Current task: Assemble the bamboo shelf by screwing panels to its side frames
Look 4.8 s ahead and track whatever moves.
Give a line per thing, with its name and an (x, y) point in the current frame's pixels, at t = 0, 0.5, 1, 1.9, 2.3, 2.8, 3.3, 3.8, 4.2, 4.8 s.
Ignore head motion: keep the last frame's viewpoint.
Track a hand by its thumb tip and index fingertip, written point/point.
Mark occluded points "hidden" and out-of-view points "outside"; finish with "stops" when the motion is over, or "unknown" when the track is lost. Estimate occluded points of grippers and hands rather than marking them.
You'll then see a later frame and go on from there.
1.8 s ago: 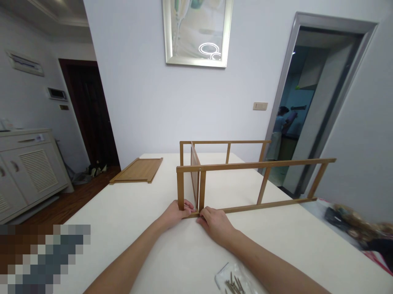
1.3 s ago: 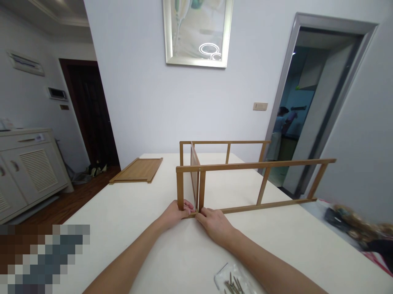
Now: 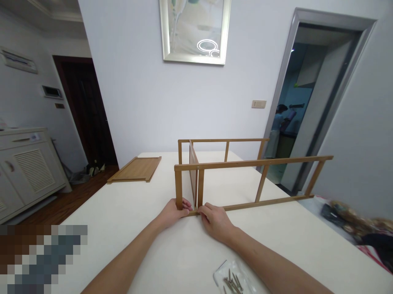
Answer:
left hand: (191, 212)/(190, 207) (176, 217)/(170, 213) (199, 217)/(196, 220) (197, 215)/(194, 219) (195, 213)/(195, 218) (196, 213)/(193, 218) (197, 214)/(194, 218) (195, 213)/(194, 218) (197, 212)/(194, 217) (193, 216)/(193, 212)
right hand: (205, 213)/(198, 213) (207, 212)/(204, 206) (207, 211)/(205, 210) stops

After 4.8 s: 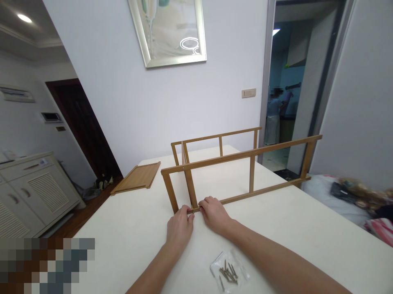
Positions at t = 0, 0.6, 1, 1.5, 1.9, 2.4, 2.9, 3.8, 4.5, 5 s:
right hand: (202, 207)/(200, 207) (193, 215)/(196, 217) (191, 214)/(195, 217) (190, 216)/(194, 218) (189, 215)/(195, 217) (189, 215)/(193, 216) (189, 215)/(194, 217) (191, 214)/(194, 216) (193, 213)/(193, 213) (195, 212)/(192, 213)

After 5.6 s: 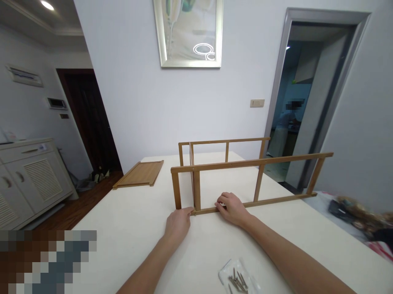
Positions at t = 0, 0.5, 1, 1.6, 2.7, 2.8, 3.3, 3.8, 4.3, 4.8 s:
partly assembled bamboo shelf: (232, 172) (227, 174) (227, 175) (235, 180) stops
small metal hex key: (230, 288) (230, 288) (230, 288) (230, 288) (230, 288) (230, 288) (234, 287) (227, 262) (219, 246) (194, 189)
clear plastic bag of screws: (236, 279) (236, 279) (236, 279) (235, 279) (235, 282) (237, 285) (239, 271) (236, 274) (237, 276) (238, 272)
left hand: (188, 212)/(194, 210) (178, 214)/(184, 214) (179, 215)/(184, 217) (185, 221)/(188, 226) (215, 252)/(222, 260) (222, 257)/(224, 264) (225, 258)/(226, 259) (218, 256)/(221, 259) (206, 246)/(213, 249) (192, 194)/(190, 194)
right hand: (217, 202)/(219, 206) (212, 210)/(215, 213) (222, 229)/(219, 231) (239, 262)/(232, 269) (244, 262)/(237, 268) (245, 263)/(239, 270) (245, 251)/(239, 256) (244, 256)/(238, 261) (244, 256)/(238, 257) (240, 241)/(235, 242)

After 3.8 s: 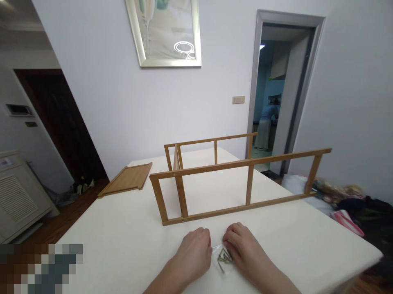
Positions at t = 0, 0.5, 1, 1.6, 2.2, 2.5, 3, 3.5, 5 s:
small metal hex key: (214, 248) (208, 236) (178, 186) (174, 182) (174, 181) (175, 179) (176, 182) (175, 179) (176, 178)
left hand: (206, 244)/(209, 247) (196, 237)/(202, 239) (176, 191)/(175, 191) (174, 186)/(170, 186) (174, 187)/(171, 186) (176, 182)/(173, 182) (177, 186)/(174, 188) (176, 179)/(175, 182) (176, 179)/(174, 181)
right hand: (229, 240)/(224, 245) (229, 240)/(224, 242) (225, 228)/(220, 229) (213, 208)/(209, 208) (209, 216)/(206, 219) (210, 217)/(206, 220) (210, 219)/(206, 219) (209, 218)/(206, 219) (219, 212)/(207, 212)

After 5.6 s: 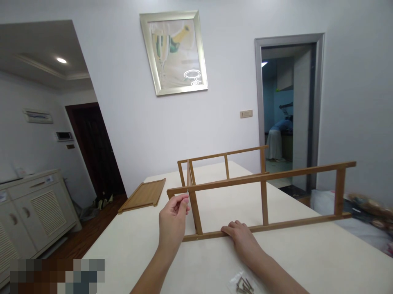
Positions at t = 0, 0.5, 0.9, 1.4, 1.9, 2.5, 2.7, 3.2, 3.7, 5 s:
left hand: (188, 197)/(188, 196) (186, 197)/(187, 199) (189, 197)/(193, 193) (188, 205)/(197, 195) (194, 205)/(198, 197) (187, 195)/(190, 195) (187, 196)/(188, 194) (192, 195)/(188, 196) (196, 199)/(186, 196) (188, 193)/(187, 196)

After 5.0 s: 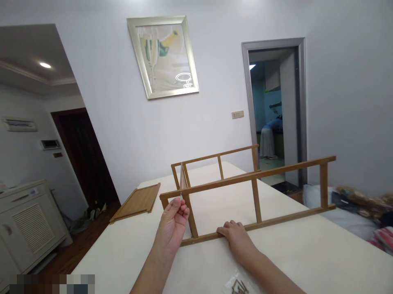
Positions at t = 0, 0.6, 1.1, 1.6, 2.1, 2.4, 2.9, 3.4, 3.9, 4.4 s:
left hand: (179, 197)/(178, 199) (180, 197)/(182, 197) (182, 197)/(183, 197) (181, 200)/(181, 198) (181, 200)/(181, 195) (184, 203)/(183, 197) (185, 204)/(189, 198) (189, 206)/(192, 202) (185, 208)/(189, 199) (181, 209)/(185, 203)
right hand: (228, 233)/(217, 236) (230, 234)/(218, 234) (188, 192)/(180, 183) (189, 190)/(181, 192) (191, 189)/(185, 194) (192, 191)/(183, 194) (192, 191)/(184, 193) (192, 191)/(185, 194) (193, 190)/(185, 194) (193, 190)/(190, 196)

